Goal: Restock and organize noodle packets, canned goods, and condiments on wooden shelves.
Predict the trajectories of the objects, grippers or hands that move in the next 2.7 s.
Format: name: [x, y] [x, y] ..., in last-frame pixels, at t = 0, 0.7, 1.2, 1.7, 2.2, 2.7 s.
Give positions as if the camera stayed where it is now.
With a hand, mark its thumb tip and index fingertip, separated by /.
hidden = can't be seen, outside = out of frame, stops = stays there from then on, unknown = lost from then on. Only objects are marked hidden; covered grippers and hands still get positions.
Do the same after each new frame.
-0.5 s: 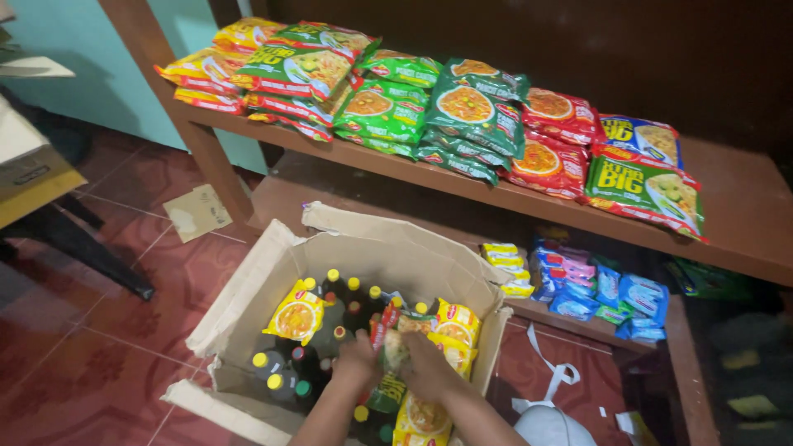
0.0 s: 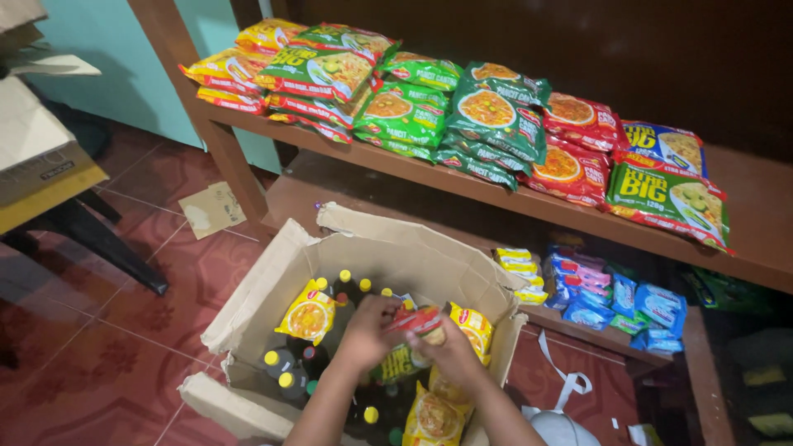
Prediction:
green Xtra Big noodle packet: [410, 332] [421, 324] [422, 320] [418, 326] [416, 332] [410, 332]
left hand: [407, 332]/[398, 304] [388, 299]/[385, 310] [385, 297]/[385, 309] [379, 302]/[380, 315] [391, 298]/[396, 304] [368, 289]/[396, 303]
right hand: [409, 344]/[416, 322] [459, 304]/[437, 312] [472, 304]/[450, 309] [466, 304]/[448, 311] [461, 304]/[442, 313] [447, 307]/[424, 319]

